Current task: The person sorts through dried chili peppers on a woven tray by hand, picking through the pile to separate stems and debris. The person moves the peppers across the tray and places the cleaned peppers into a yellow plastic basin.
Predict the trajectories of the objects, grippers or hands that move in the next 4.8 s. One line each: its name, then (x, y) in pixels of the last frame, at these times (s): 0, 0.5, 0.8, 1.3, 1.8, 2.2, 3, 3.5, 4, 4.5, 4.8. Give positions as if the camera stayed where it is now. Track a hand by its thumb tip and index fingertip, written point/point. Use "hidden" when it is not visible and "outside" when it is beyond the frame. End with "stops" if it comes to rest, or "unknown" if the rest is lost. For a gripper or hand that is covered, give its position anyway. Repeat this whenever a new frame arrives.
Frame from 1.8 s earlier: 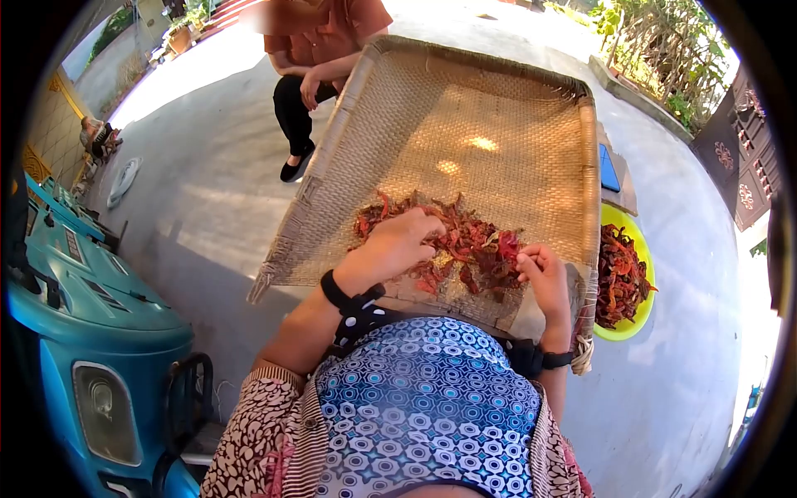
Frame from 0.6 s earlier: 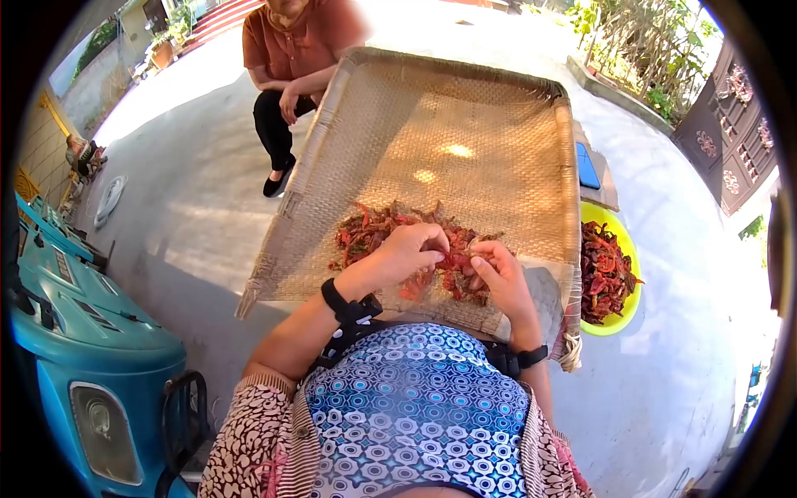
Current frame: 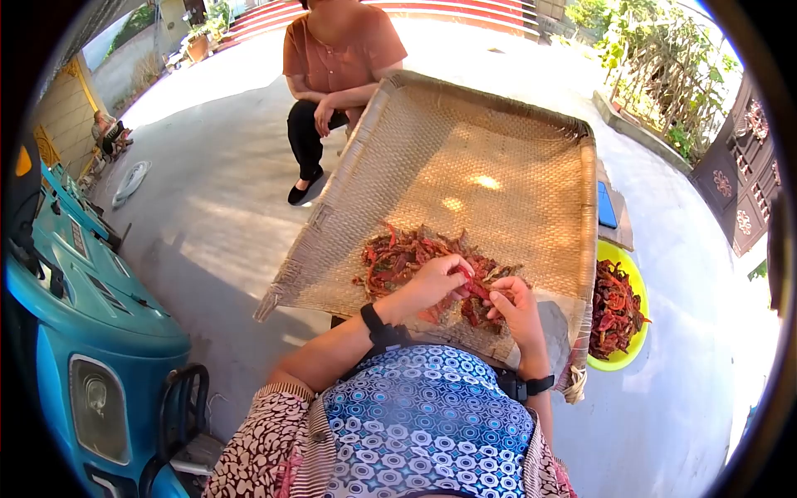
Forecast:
long dried red chili pepper: (474, 288) (471, 293) (485, 297) (606, 268) hidden hidden hidden hidden hidden hidden hidden
dark red dried chili pepper: hidden hidden hidden hidden hidden (473, 277) (486, 293) hidden hidden hidden hidden
left hand: (467, 274)/(470, 273) (464, 286)/(470, 281) (470, 299)/(479, 287) (394, 245)/(399, 232) (408, 244)/(408, 236) (459, 279)/(463, 271) (474, 300)/(483, 288) (440, 325)/(434, 319) (412, 250)/(408, 221) (464, 251)/(458, 247) (455, 264)/(455, 260)
right hand: (494, 292)/(494, 288) (583, 280)/(579, 276) (504, 299)/(501, 299) (610, 289)/(597, 280) (531, 286)/(524, 281) (489, 286)/(486, 278) (489, 299)/(489, 290) (599, 285)/(591, 278) (504, 287)/(518, 265) (475, 267)/(480, 252) (471, 279)/(469, 268)

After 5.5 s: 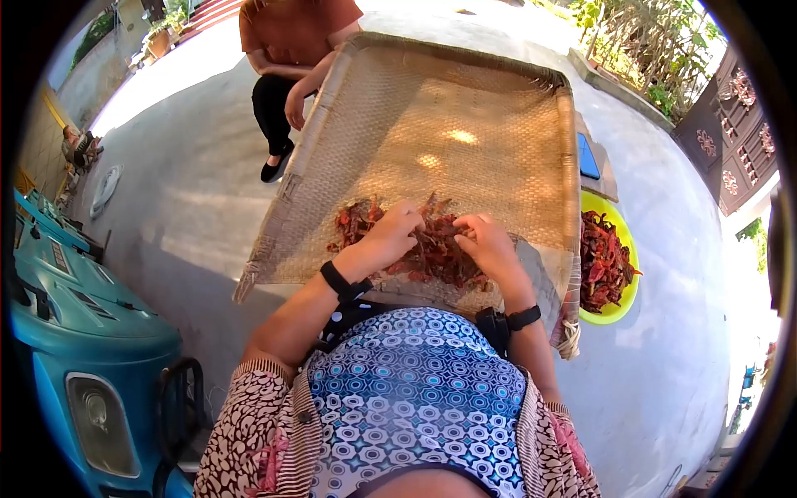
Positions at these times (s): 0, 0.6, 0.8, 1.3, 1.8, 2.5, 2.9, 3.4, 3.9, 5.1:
dried red chili pepper: hidden (459, 227) (499, 217) hidden hidden hidden hidden hidden hidden hidden
dried red chili pepper: hidden hidden hidden hidden hidden (464, 229) (544, 222) hidden hidden hidden
left hand: (416, 242)/(421, 231) (407, 209)/(407, 204) (413, 214)/(412, 210) (446, 223)/(446, 218) (422, 212)/(421, 199) (444, 212)/(447, 202) (429, 213)/(425, 198) (440, 212)/(434, 207) (455, 240)/(455, 232) (449, 252)/(446, 235)
right hand: (459, 237)/(461, 228) (461, 234)/(464, 227) (508, 228)/(502, 233) (464, 246)/(461, 245) (596, 234)/(586, 225) (463, 239)/(459, 233) (538, 225)/(530, 232) (536, 231)/(530, 225) (491, 242)/(490, 243) (583, 238)/(572, 231)

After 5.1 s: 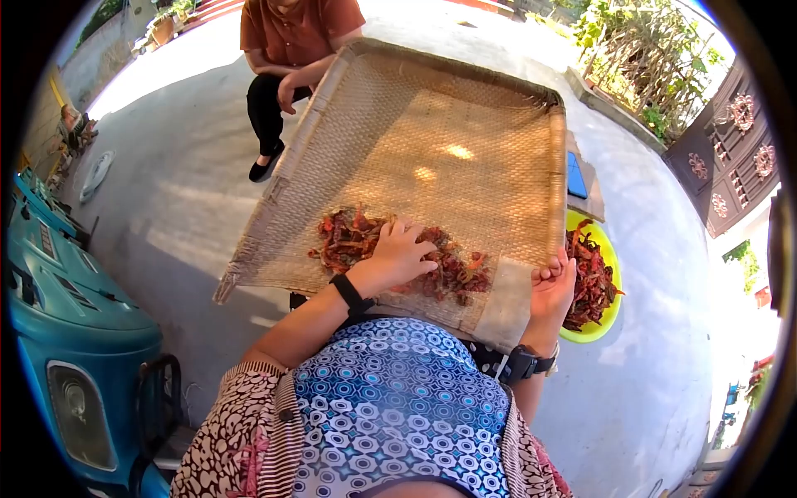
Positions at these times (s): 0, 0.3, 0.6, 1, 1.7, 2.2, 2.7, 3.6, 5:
small dried red chili pepper: hidden hidden (447, 255) (535, 244) hidden hidden hidden hidden hidden
left hand: (432, 264)/(429, 247) (430, 253)/(434, 247) (437, 257)/(443, 252) (424, 254)/(433, 243) (444, 265)/(451, 252) (437, 272)/(447, 260) (436, 275)/(438, 268) (456, 263)/(456, 255) (440, 259)/(442, 250)
right hand: (566, 257)/(556, 250) (496, 253)/(491, 246) (450, 264)/(449, 250) (540, 248)/(534, 240) (458, 263)/(456, 259) (581, 267)/(578, 260) (462, 292)/(460, 276) (486, 269)/(485, 264) (563, 251)/(569, 244)

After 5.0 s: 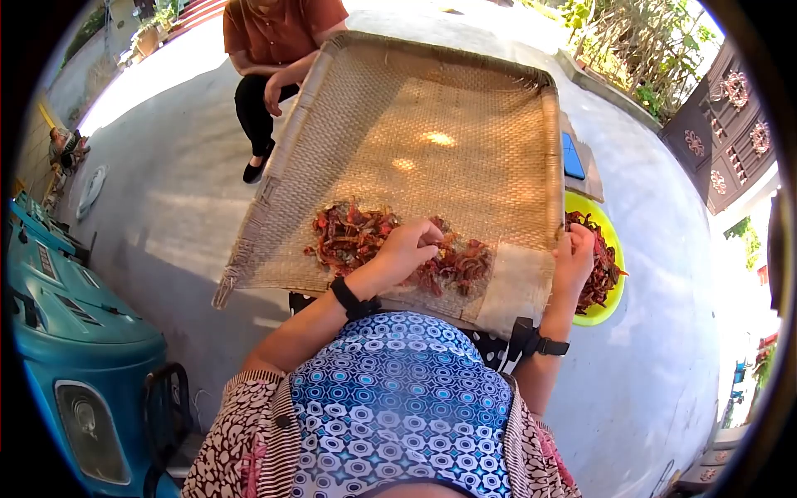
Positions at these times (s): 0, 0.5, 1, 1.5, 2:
left hand: (436, 249)/(438, 240) (442, 251)/(444, 239) (446, 274)/(450, 261) (442, 276)/(440, 269) (456, 268)/(451, 261)
right hand: (563, 234)/(569, 226) (460, 255)/(459, 253) (499, 254)/(503, 239) (473, 266)/(473, 255) (471, 261)/(475, 247)

